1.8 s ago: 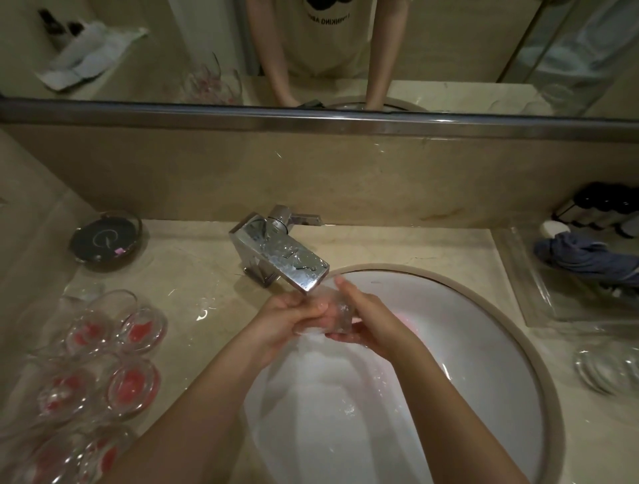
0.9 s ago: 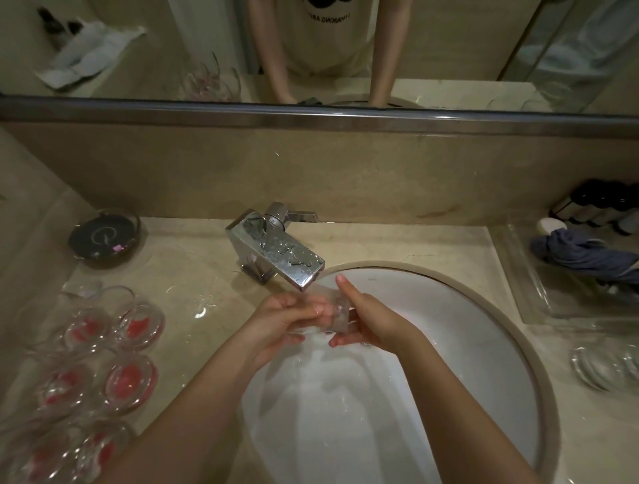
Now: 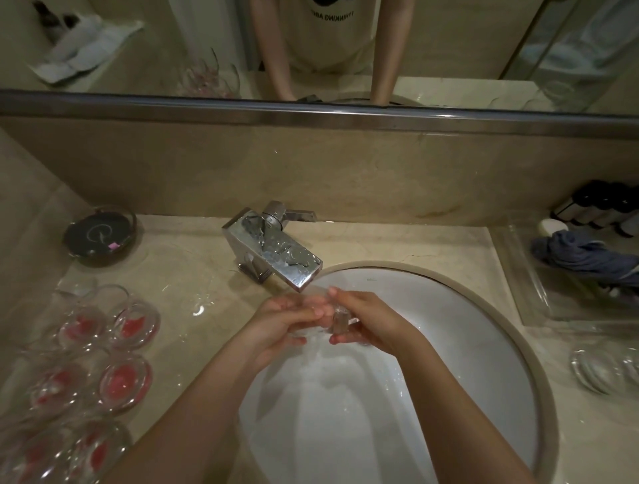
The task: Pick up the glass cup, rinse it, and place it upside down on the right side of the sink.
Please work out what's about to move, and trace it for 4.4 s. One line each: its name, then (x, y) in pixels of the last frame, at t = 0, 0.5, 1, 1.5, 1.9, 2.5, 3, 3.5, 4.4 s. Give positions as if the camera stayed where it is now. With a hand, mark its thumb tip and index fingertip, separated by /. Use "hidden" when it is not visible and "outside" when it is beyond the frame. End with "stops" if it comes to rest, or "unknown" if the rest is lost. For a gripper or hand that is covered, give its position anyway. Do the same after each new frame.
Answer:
clear glass cup: (323, 313) (320, 311) (324, 312) (323, 316) (325, 311) (324, 308) (316, 314) (320, 318) (315, 323)
left hand: (325, 314)/(327, 304) (320, 311)/(323, 302) (324, 308)/(326, 300) (330, 313)/(338, 309) (337, 311)/(328, 306) (324, 300)/(319, 291) (329, 288)/(304, 282) (334, 289)/(309, 278) (313, 296)/(306, 285)
right hand: (326, 291)/(317, 304) (329, 305)/(325, 293) (333, 291)/(324, 301) (327, 300)/(325, 296) (335, 292)/(330, 297) (341, 298)/(324, 315) (335, 292)/(319, 313) (332, 285)/(316, 305) (331, 296)/(304, 323)

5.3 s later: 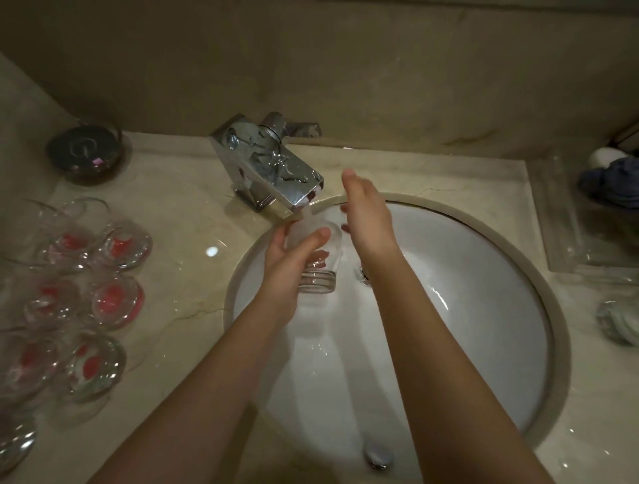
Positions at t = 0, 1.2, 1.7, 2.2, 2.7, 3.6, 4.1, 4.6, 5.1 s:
clear glass cup: (316, 256) (331, 307) (379, 328) (606, 403) outside outside outside stops
clear glass cup: (85, 364) (85, 364) (85, 364) hidden hidden hidden hidden hidden (92, 351)
left hand: (328, 231)/(310, 215) (327, 272)/(332, 307) (405, 311)/(407, 351) outside outside outside outside (278, 385)/(289, 311) (71, 402)/(85, 317)
right hand: (347, 170)/(337, 179) (334, 282)/(322, 303) (406, 313)/(382, 331) outside outside outside outside (349, 371)/(336, 307) (120, 374)/(109, 306)

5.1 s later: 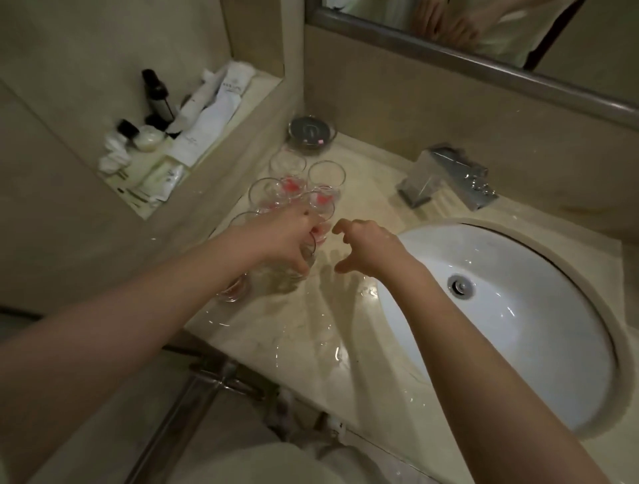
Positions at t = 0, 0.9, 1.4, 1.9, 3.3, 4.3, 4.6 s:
clear glass cup: (297, 254) (380, 284) (431, 268) (447, 249) (452, 251) (453, 236) (458, 239)
left hand: (307, 272)/(319, 229) (391, 306)/(392, 258) (454, 276)/(437, 241) (477, 253)/(450, 223) (468, 230)/(475, 241) (471, 223)/(475, 225) (472, 224)/(483, 227)
right hand: (335, 268)/(334, 228) (448, 291)/(453, 274) (493, 197)/(493, 188) (479, 166)/(467, 159) (465, 253)/(468, 237) (467, 233)/(466, 225) (469, 233)/(467, 223)

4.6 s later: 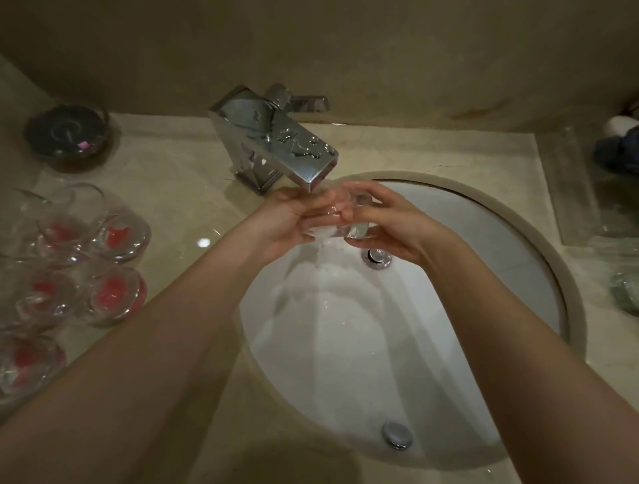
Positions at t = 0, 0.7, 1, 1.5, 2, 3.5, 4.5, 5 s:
clear glass cup: (335, 214) (329, 217) (334, 221) (331, 223) (325, 220) (333, 234) (326, 225) (326, 254)
left hand: (336, 194)/(349, 196) (336, 204)/(343, 202) (334, 207)/(340, 207) (335, 213)/(339, 211) (340, 201)/(324, 194) (338, 195)/(320, 187) (333, 206)/(320, 185) (339, 233)/(316, 207)
right hand: (339, 207)/(336, 191) (339, 194)/(326, 205) (339, 187)/(325, 212) (332, 222)/(330, 201) (339, 197)/(320, 224) (332, 195)/(317, 226) (338, 172)/(346, 189) (308, 106)/(325, 93)

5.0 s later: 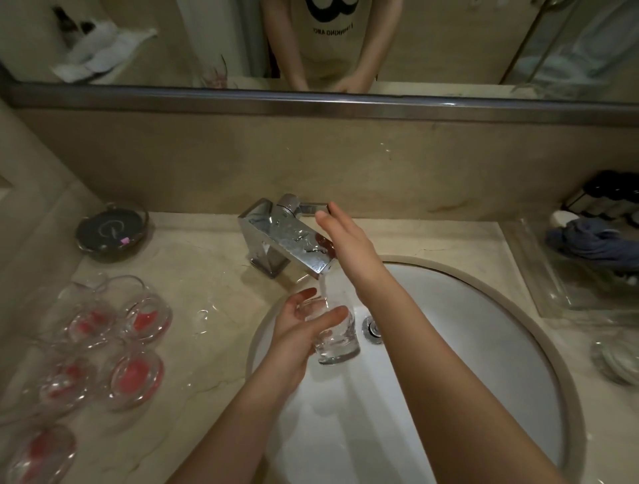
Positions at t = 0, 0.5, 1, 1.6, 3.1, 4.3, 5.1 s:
clear glass cup: (332, 331) (353, 341) (376, 396) (561, 476) outside hidden hidden
clear glass cup: (127, 376) (127, 376) (127, 376) (127, 376) (127, 376) (127, 376) (148, 378)
left hand: (343, 312)/(321, 288) (367, 322)/(339, 304) (381, 346)/(393, 387) outside/(556, 412) outside (95, 424)/(111, 344) (151, 395)/(149, 341)
right hand: (316, 214)/(327, 201) (334, 241)/(334, 226) (376, 353)/(384, 387) outside/(588, 423) outside (150, 428)/(150, 350) (193, 397)/(199, 340)

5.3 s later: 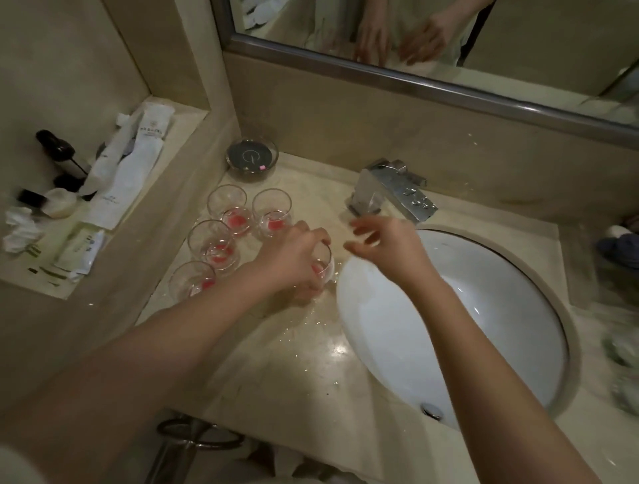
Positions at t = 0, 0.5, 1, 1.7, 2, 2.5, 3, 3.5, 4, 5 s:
clear glass cup: (315, 265) (380, 269) (408, 263) (413, 258) (413, 251) (411, 252) (412, 252) (413, 250) (411, 253) (406, 250)
left hand: (320, 283)/(327, 240) (391, 278)/(383, 240) (421, 265)/(400, 239) (421, 260)/(404, 236) (422, 254)/(399, 234) (421, 248)/(423, 251) (419, 249)/(424, 246) (425, 255)/(423, 243) (431, 268)/(405, 265) (415, 261)/(420, 255)
right hand: (344, 246)/(348, 226) (421, 185)/(424, 174) (417, 187)/(416, 176) (422, 180)/(420, 174) (434, 223)/(417, 241) (422, 249)/(419, 241) (418, 260)/(419, 241) (425, 251)/(418, 250) (421, 249)/(405, 255) (419, 240)/(400, 247)

